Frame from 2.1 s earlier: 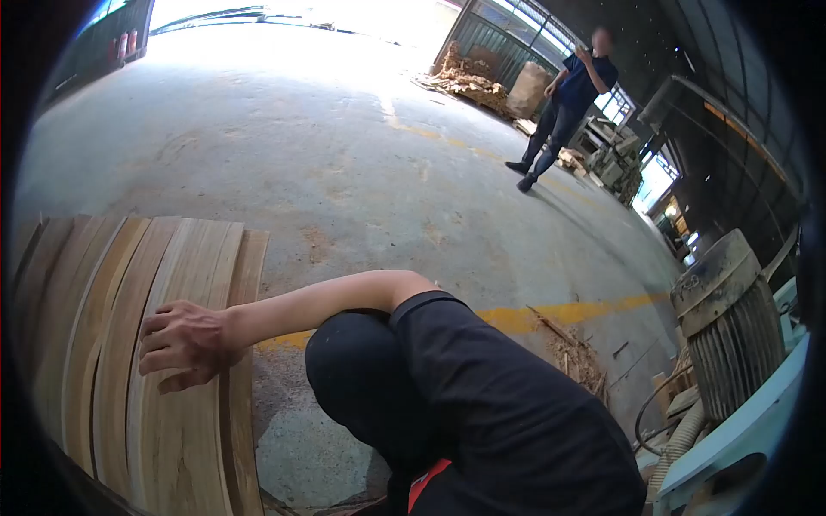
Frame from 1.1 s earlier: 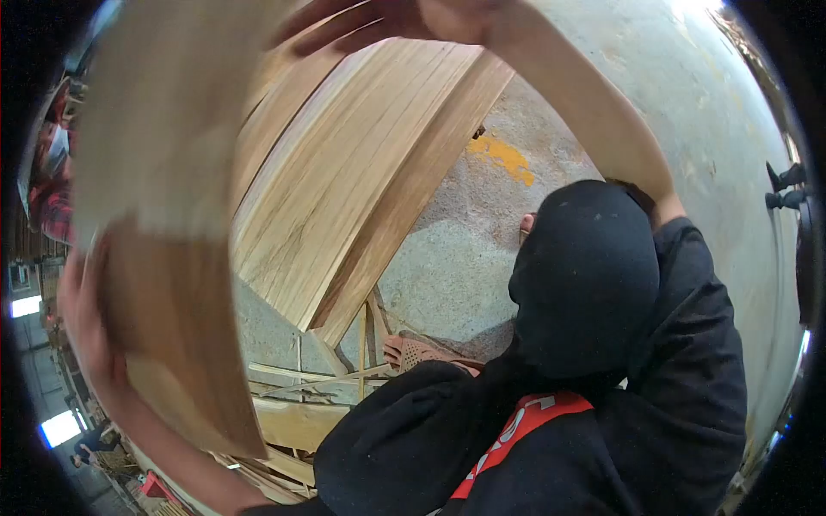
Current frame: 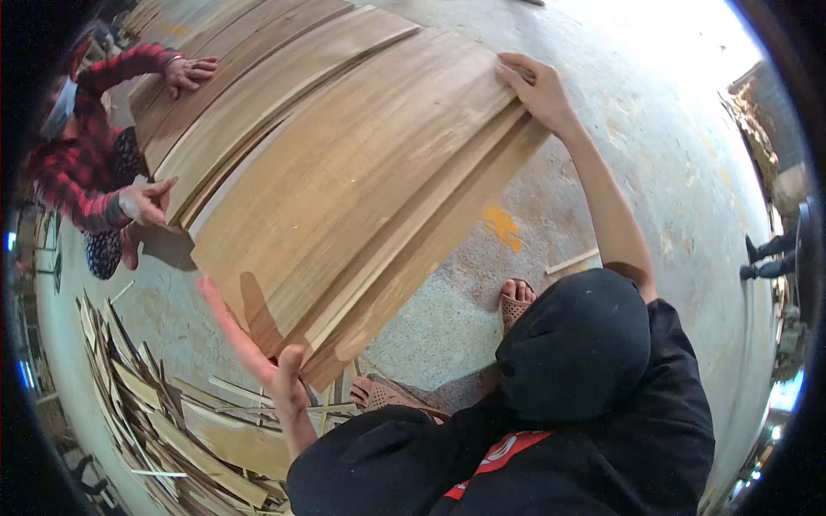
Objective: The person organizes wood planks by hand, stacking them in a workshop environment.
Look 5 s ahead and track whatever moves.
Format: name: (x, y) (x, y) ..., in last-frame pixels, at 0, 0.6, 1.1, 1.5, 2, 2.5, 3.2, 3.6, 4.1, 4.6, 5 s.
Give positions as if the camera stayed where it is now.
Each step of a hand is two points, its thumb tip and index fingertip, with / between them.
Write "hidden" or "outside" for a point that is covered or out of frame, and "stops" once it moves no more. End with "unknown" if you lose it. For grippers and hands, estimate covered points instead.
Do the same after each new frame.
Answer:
wide tan plank with straight grain: (361, 181) (358, 179) (347, 163) (345, 156) (356, 139) (366, 132) (374, 128) (346, 148) (415, 211) stops
broad golden plank with pale wavy edge: (243, 445) (243, 445) hidden hidden hidden hidden hidden hidden (250, 410) (141, 349) (462, 128)
left hand: (294, 351)/(210, 281) (258, 344)/(205, 285) (168, 244)/(157, 225) (162, 259)/(167, 222) (224, 226)/(205, 185) (266, 233)/(239, 188) (291, 257)/(252, 203) (272, 302)/(220, 241) (268, 360)/(205, 297) (299, 400)/(207, 321) (295, 318)/(223, 148)
right hand: (499, 68)/(501, 57) (501, 70)/(502, 58) (500, 53)/(498, 48) (474, 58)/(486, 53) (475, 59)/(488, 56) (476, 58)/(488, 57) (478, 58)/(488, 54) (476, 51)/(485, 48) (487, 46)/(496, 42) (508, 2)/(477, 4) outside/(477, 9)

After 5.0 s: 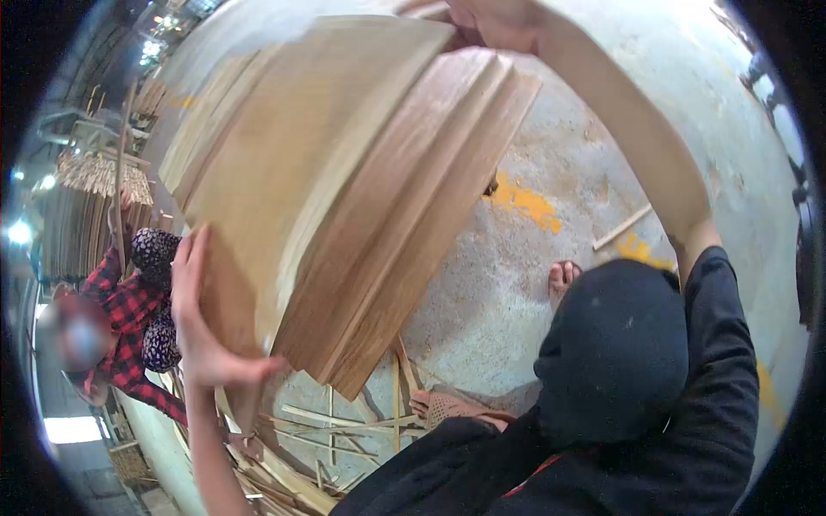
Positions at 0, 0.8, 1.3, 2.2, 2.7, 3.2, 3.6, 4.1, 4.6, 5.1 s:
broad golden plank with pale wavy edge: (290, 181) (299, 178) (316, 178) (325, 179) (329, 180) (312, 175) (306, 176) (340, 205) (339, 200) (352, 190)
left hand: (286, 358)/(203, 232) (218, 270)/(213, 261) (250, 306)/(213, 282) unknown
right hand: outside/(391, 11) (422, 33)/(426, 31) (418, 38)/(419, 29) unknown

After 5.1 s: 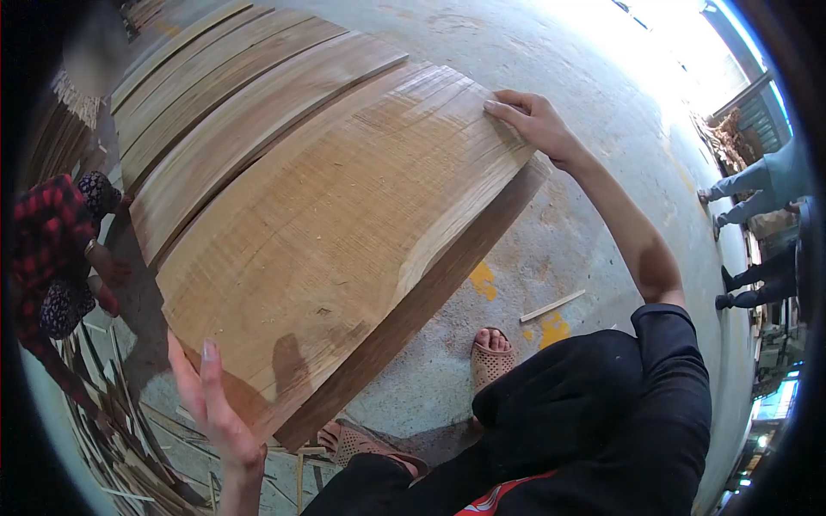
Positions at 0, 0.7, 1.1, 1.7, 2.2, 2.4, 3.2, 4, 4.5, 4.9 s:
broad golden plank with pale wavy edge: (342, 232) (322, 252) (330, 239) stops
pale medium-width plank: hidden hidden hidden (167, 477) (151, 461) (150, 450) (160, 127) (268, 131) (249, 130) (252, 125)
left hand: (197, 352)/(180, 314) (170, 324)/(200, 293) (201, 418)/(190, 421) outside (182, 491)/(181, 490) (187, 491)/(180, 489) (93, 229)/(108, 150) (111, 208)/(115, 210) (99, 235)/(119, 215) (112, 259)/(124, 222)
right hand: (487, 106)/(490, 100) (478, 98)/(473, 103) (482, 91)/(482, 91) (501, 90)/(516, 82) (536, 97)/(535, 81) (522, 81)/(531, 73) outside/(329, 28) (395, 29)/(419, 29) (389, 45)/(419, 55) (428, 32)/(406, 48)

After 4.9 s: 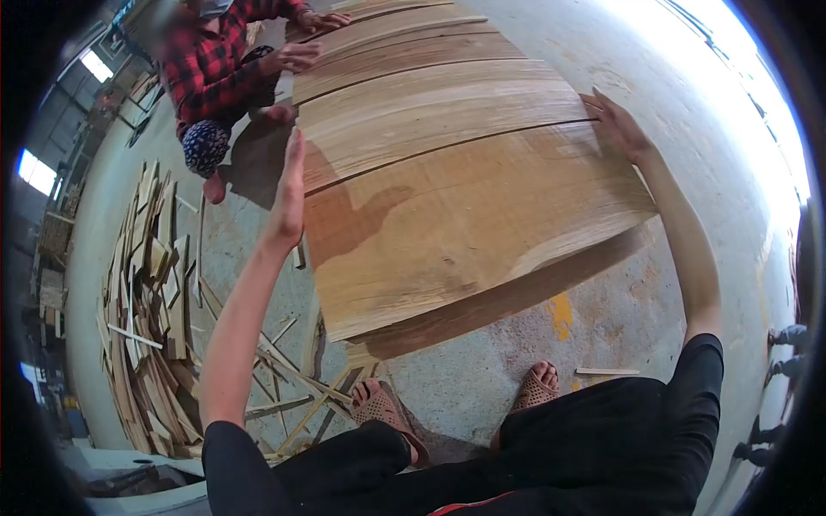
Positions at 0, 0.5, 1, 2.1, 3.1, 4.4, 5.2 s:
left hand: (293, 140)/(305, 123) (288, 134)/(308, 130) (294, 144)/(299, 138) (327, 149)/(296, 141) unknown
right hand: (597, 92)/(575, 98) (590, 89)/(577, 96) (588, 95)/(569, 98) (307, 124)/(317, 86) (309, 121)/(349, 109) (122, 319)/(133, 318) (167, 255)/(176, 255)

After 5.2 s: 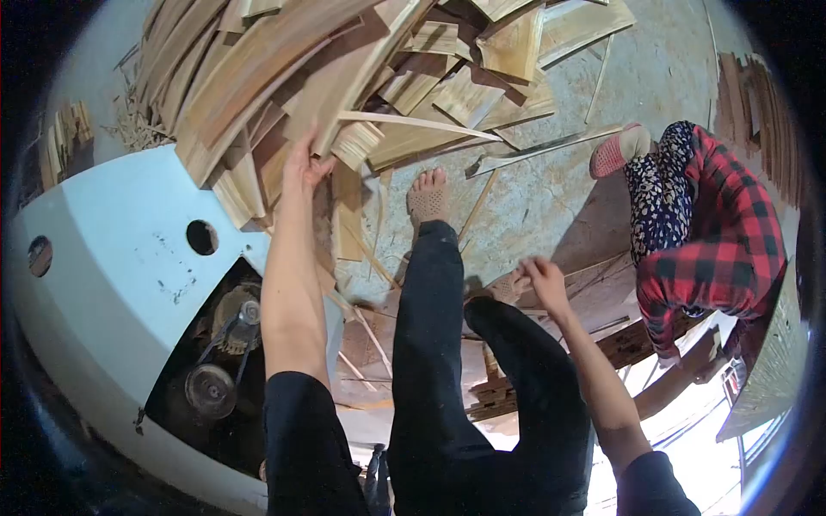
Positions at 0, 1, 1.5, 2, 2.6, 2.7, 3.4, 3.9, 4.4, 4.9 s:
narrow light grained plank: (355, 64) (490, 260) (533, 361) (521, 378) (547, 411) (545, 416) (572, 460) (558, 474) (539, 435) (538, 435)
narrow reddish-brown plank: hidden (518, 349) (554, 378) (556, 409) (557, 437) (555, 442) outside (524, 496) (521, 447) (518, 442)
left hand: (314, 118)/(320, 122) (492, 342)/(486, 320) (518, 409)/(505, 384) (527, 411)/(510, 403) (538, 427)/(520, 420) (540, 430)/(522, 424) (554, 485)/(543, 463) (547, 494)/(566, 483) (526, 429)/(542, 434) (521, 429)/(534, 431)
right hand: (524, 262)/(523, 268) (539, 306)/(529, 290) (528, 378)/(542, 350) (522, 363)/(523, 352) (544, 404)/(511, 398) (546, 406)/(514, 399) outside/(537, 506) (511, 482)/(496, 484) (515, 424)/(490, 436) (507, 424)/(486, 430)

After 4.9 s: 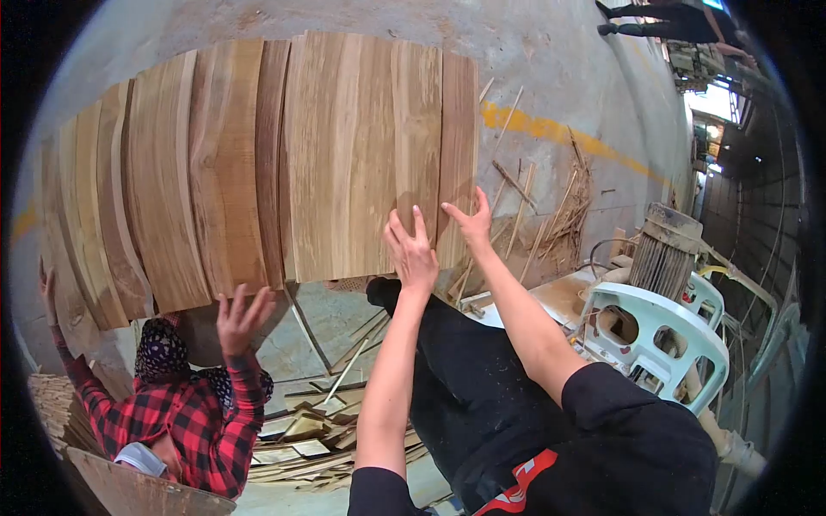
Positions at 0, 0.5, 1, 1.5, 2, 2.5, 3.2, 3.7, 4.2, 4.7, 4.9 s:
narrow light grained plank: (417, 139) (371, 174) (371, 174) hidden hidden hidden hidden hidden hidden hidden hidden
narrow reddish-brown plank: (458, 152) (419, 170) (419, 170) hidden hidden hidden hidden hidden hidden hidden hidden
bunch of tan planks with pinkish streak: (401, 437) (401, 437) (401, 437) (401, 437) (395, 437) (405, 440) (406, 436) (393, 418) (398, 410) (409, 444) (409, 460)
grayish-tan plank with rough edge: hidden hidden hidden hidden hidden hidden (404, 442) (393, 433) (395, 429) (402, 457) (397, 472)
left hand: (427, 248)/(415, 208) (441, 277)/(415, 238) (351, 421)/(348, 418) (396, 440)/(397, 428) (409, 442)/(404, 421) (412, 447)/(407, 433) (416, 440)/(410, 428) (405, 431)/(396, 418) (409, 424)/(399, 411) (424, 446)/(412, 433) (422, 460)/(408, 446)
right hand: (443, 206)/(479, 185) (439, 208)/(446, 190) (354, 271)/(339, 243) (295, 428)/(290, 418) (365, 462)/(360, 450) (381, 463)/(372, 454) (384, 460)/(378, 452) (364, 465)/(348, 470) (390, 455)/(378, 441) (407, 473)/(389, 458) (403, 487)/(386, 477)

